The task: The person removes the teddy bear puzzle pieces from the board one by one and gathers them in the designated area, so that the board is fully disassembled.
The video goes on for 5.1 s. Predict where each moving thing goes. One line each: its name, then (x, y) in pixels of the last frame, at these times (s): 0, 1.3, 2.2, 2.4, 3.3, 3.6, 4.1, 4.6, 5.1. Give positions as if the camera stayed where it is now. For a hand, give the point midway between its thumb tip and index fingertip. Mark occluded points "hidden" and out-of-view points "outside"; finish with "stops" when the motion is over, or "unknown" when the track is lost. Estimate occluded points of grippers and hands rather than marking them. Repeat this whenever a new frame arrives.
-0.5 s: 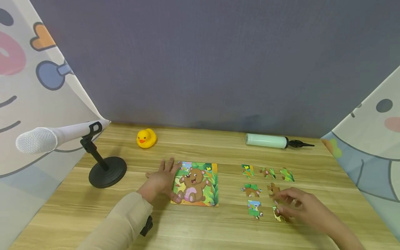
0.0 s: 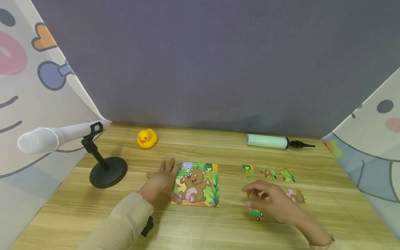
yellow jigsaw piece with a brown bear foot: (179, 197) (180, 196) (185, 192) (190, 187) (195, 183) (200, 180) (210, 177) (228, 180) (253, 187)
right hand: (246, 201) (185, 197) (189, 195) (192, 187) (195, 186) (201, 185) (213, 183) (232, 184) (260, 193)

